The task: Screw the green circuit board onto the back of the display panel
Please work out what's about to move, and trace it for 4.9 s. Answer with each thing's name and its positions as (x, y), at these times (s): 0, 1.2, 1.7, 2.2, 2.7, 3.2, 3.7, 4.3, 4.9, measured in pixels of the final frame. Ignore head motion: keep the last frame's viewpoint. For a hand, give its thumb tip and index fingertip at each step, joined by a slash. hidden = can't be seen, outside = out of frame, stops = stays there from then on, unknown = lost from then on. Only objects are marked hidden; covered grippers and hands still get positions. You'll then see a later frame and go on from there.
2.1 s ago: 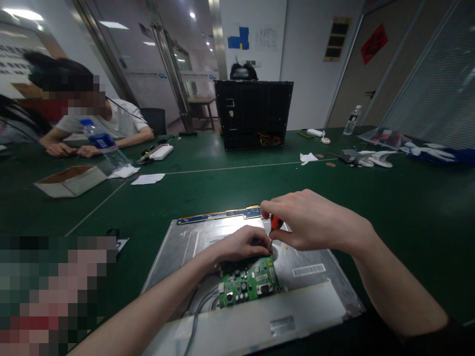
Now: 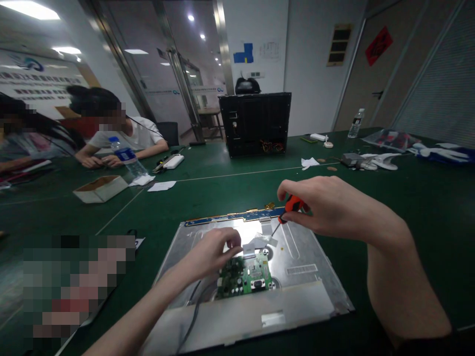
red-handled screwdriver: (287, 211) (277, 234) (266, 243) (265, 243) (263, 244) (263, 246) (263, 249) (263, 252) (265, 253)
left hand: (188, 251)/(185, 256) (221, 316)/(222, 311) (225, 325)/(222, 297) (224, 325)/(221, 294) (223, 325)/(223, 295) (223, 326)/(222, 296) (222, 324)/(221, 295) stops
right hand: (237, 218)/(229, 208) (225, 242)/(222, 235) (218, 256)/(219, 250) (217, 255)/(219, 247) (215, 257)/(215, 249) (216, 257)/(217, 253) (216, 261)/(217, 256) (218, 262)/(219, 258) (218, 261)/(213, 257)

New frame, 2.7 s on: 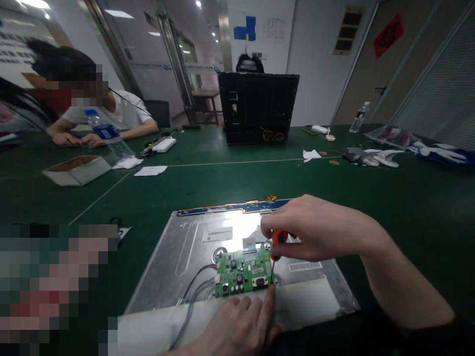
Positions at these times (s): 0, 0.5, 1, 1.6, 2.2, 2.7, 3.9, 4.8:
red-handled screwdriver: (278, 243) (278, 245) (279, 249) (279, 253) (281, 254) (280, 257) (281, 258) (282, 261)
right hand: (222, 255)/(222, 246) (223, 255)/(224, 250) (223, 260)/(225, 255) (226, 262)/(226, 257) (226, 260)/(220, 255) (230, 262)/(224, 260) (229, 270)/(232, 261) (231, 273)/(230, 265)

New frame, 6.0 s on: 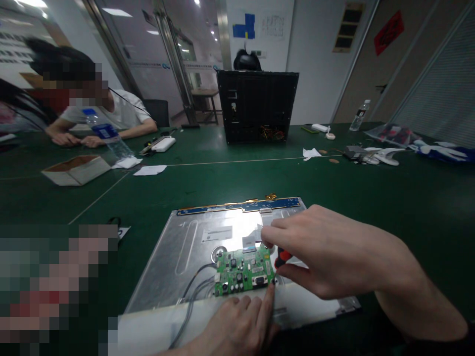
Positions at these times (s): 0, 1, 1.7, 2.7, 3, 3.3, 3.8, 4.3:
right hand: (229, 268)/(230, 261) (226, 258)/(226, 253) (226, 258)/(221, 254) (228, 262)/(228, 258) (232, 263)/(230, 261) (232, 264)/(235, 259) (230, 265)/(230, 259) (230, 267)/(228, 260)

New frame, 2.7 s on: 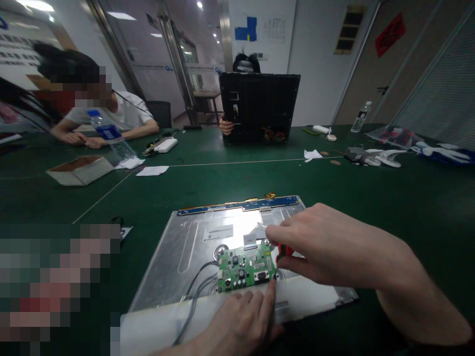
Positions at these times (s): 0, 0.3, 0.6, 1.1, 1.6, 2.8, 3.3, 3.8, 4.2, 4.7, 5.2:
right hand: (229, 258)/(230, 255) (233, 259)/(232, 257) (233, 260)/(237, 256) (232, 261)/(232, 255) (231, 263)/(230, 256) (233, 258)/(227, 257) (238, 261)/(231, 261) (241, 258)/(234, 260) (230, 255)/(233, 252) (230, 253)/(228, 250) (232, 257)/(226, 253)

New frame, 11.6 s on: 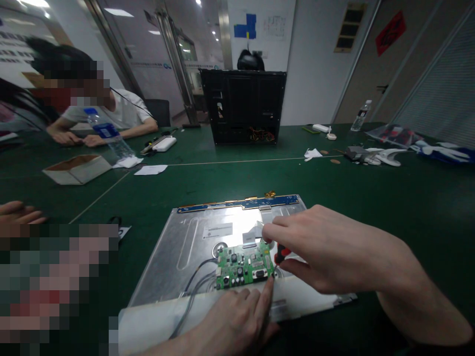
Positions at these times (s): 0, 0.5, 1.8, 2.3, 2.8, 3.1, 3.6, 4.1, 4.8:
red-handled screwdriver: (282, 255) (282, 253) (281, 259) (282, 259) (284, 249) (281, 254) (281, 256) (279, 257) (283, 244)
right hand: (232, 261)/(227, 256) (230, 260)/(228, 255) (236, 260)/(227, 261) (233, 269)/(225, 260) (225, 258)/(225, 249) (229, 257)/(226, 254) (224, 267)/(222, 256) (240, 259)/(224, 263) (206, 253)/(219, 243)

